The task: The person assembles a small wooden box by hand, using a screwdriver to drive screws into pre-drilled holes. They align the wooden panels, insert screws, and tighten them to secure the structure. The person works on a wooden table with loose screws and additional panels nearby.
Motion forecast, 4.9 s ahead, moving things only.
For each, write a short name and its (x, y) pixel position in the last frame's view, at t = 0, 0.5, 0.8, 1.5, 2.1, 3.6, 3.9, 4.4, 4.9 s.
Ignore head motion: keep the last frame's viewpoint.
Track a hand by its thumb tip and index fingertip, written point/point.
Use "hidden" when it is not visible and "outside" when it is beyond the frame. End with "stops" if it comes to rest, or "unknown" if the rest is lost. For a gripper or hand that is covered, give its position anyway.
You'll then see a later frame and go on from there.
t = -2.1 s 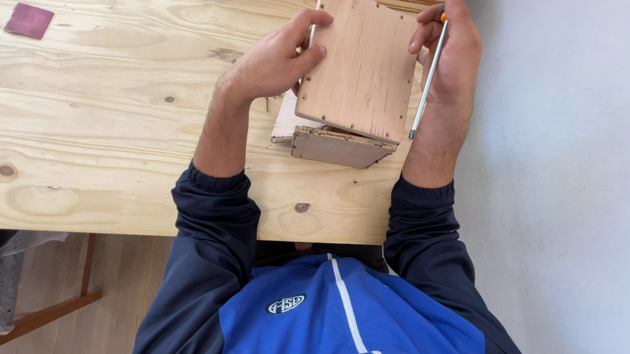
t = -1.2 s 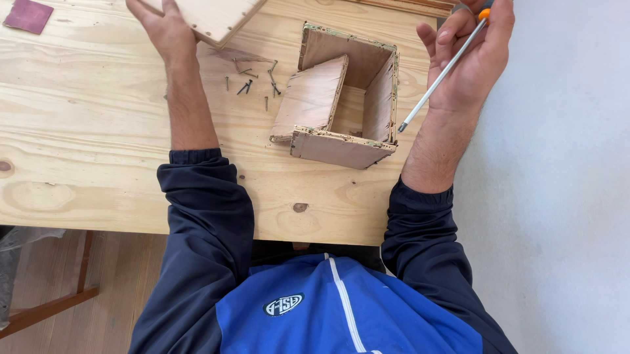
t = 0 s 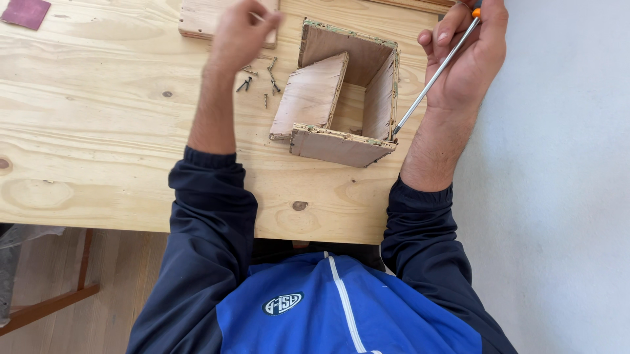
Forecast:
black and orange screwdriver: (471, 24) (467, 24) (467, 37) (467, 167) (424, 215) (418, 232) (415, 238) (417, 242) (397, 239)
small plywood side panel: (310, 95) (304, 115) (296, 101) (294, 105) (296, 112) (341, 125) stops
three-sided plywood box frame: (362, 93) (362, 93) (362, 93) (360, 108) (375, 117) (430, 143) (432, 153) stops
left hand: (282, 13)/(272, 24) (335, 87)/(343, 63) (309, 71)/(317, 67) (305, 130)/(300, 123) (353, 158)/(331, 155) (404, 162)/(378, 158) stops
right hand: outside/(464, 8) outside/(464, 18) (490, 3)/(449, 13) (463, 164)/(439, 160) (464, 209)/(434, 205) (443, 252)/(438, 243) (423, 263)/(433, 251) (425, 271)/(436, 257) (439, 275)/(421, 247)

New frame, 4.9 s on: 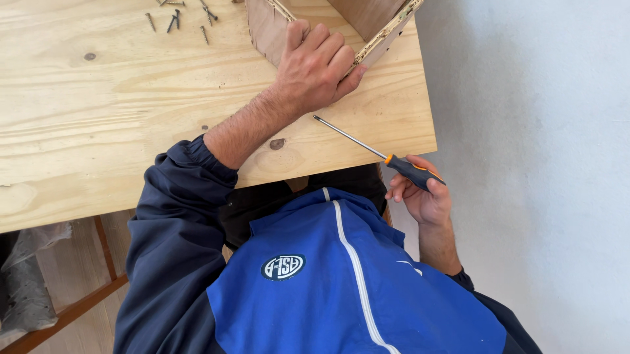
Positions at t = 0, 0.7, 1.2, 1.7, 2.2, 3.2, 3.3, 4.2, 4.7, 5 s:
black and orange screwdriver: (382, 156) (399, 150) (393, 147) (390, 148) (390, 151) (384, 156) (382, 157) (377, 160) (388, 156) (388, 155)
right hand: (429, 180)/(408, 157) (443, 185)/(423, 158) (438, 177)/(417, 155) (428, 180)/(417, 166) (413, 177)/(418, 163) (414, 180)/(396, 168) (411, 180)/(387, 191) (402, 185)/(398, 187) (408, 181)/(402, 179) (405, 184)/(407, 174)

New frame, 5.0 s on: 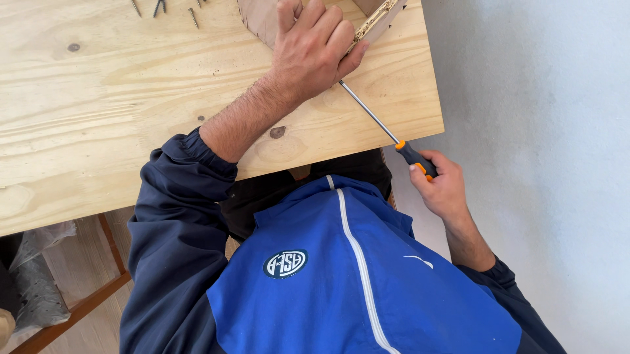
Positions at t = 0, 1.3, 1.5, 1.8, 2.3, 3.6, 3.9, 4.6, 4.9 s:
small plywood side panel: (262, 18) (260, 16) (260, 16) (261, 17) (261, 16) (251, 1) (268, 21) stops
left hand: (364, 34)/(333, 46) (365, 33)/(334, 44) (365, 33)/(333, 44) (364, 34)/(333, 45) (365, 33)/(334, 44) (346, 75)/(331, 39) (310, 49)/(315, 36) (309, 44)/(316, 33) (305, 38)/(314, 36)
right hand: (412, 168)/(414, 158) (403, 171)/(409, 157) (411, 170)/(410, 180) (404, 171)/(410, 160) (405, 171)/(411, 154) (399, 169)/(405, 156) (410, 169)/(412, 156) (407, 166)/(407, 152) (417, 159)/(402, 149)

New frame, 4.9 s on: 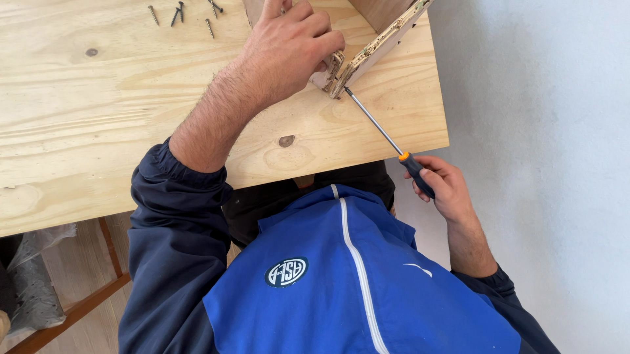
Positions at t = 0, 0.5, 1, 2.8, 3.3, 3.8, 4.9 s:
right hand: (422, 171)/(408, 160) (409, 174)/(405, 165) (404, 174)/(405, 163) (400, 169)/(401, 161) (399, 172)/(399, 165) (398, 173)/(399, 165) (405, 178)/(405, 169)

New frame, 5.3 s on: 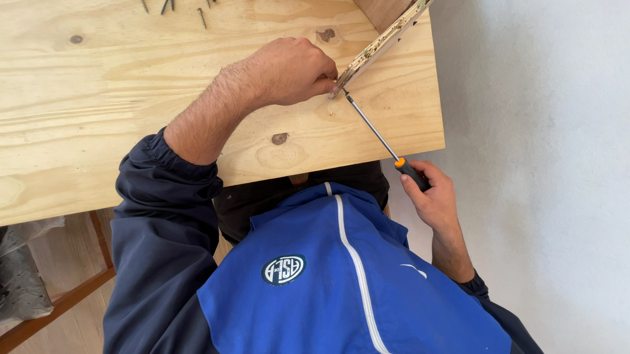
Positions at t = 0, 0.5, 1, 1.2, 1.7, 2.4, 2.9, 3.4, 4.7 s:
left hand: (335, 86)/(324, 85) (334, 88)/(325, 85) (335, 89)/(323, 85) (334, 88)/(324, 86) (332, 86)/(326, 88) (329, 86)/(326, 88) (332, 92)/(326, 90) (335, 101)/(326, 93) (334, 108)/(321, 95)
right hand: (404, 177)/(405, 167) (409, 176)/(399, 169) (413, 172)/(405, 166) (419, 168)/(411, 164) (426, 164)/(414, 163) (412, 174)/(408, 167) (406, 174)/(404, 165) (406, 176)/(403, 165) (396, 175)/(403, 164)

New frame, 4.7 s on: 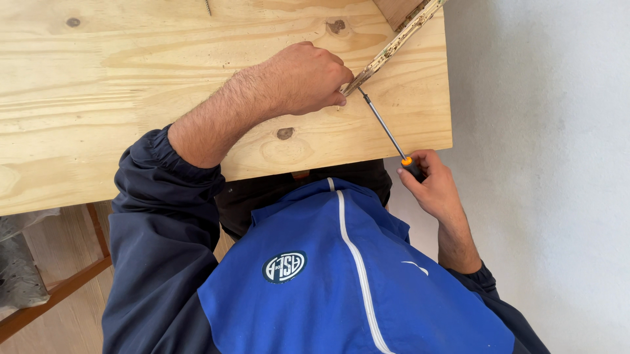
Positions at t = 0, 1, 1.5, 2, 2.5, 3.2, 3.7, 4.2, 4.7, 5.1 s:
black and orange screwdriver: (402, 153) (402, 154) (405, 157) (417, 149) (418, 132) (434, 128) (477, 28) (429, 17) (424, 19) (437, 74)
three-sided plywood box frame: (403, 15) (403, 15) (403, 15) (403, 15) (403, 15) (403, 15) (403, 15) outside outside outside
dark metal screw: (360, 90) hidden hidden hidden hidden outside outside stops
left hand: (342, 103)/(329, 89) (347, 133)/(358, 96) (354, 142)/(357, 101) (352, 138)/(350, 101) (353, 145)/(357, 102) outside (352, 63)/(352, 37) (350, 65)/(342, 46) (337, 56)/(332, 39) (342, 55)/(332, 38)
right hand: (402, 172)/(409, 161) (402, 173)/(416, 163) (404, 175)/(420, 165) (415, 168)/(431, 158) (419, 151)/(432, 141) (429, 142)/(432, 137) (445, 40)/(447, 18) (405, 29)/(409, 21) (405, 32)/(406, 20) (422, 99)/(442, 72)

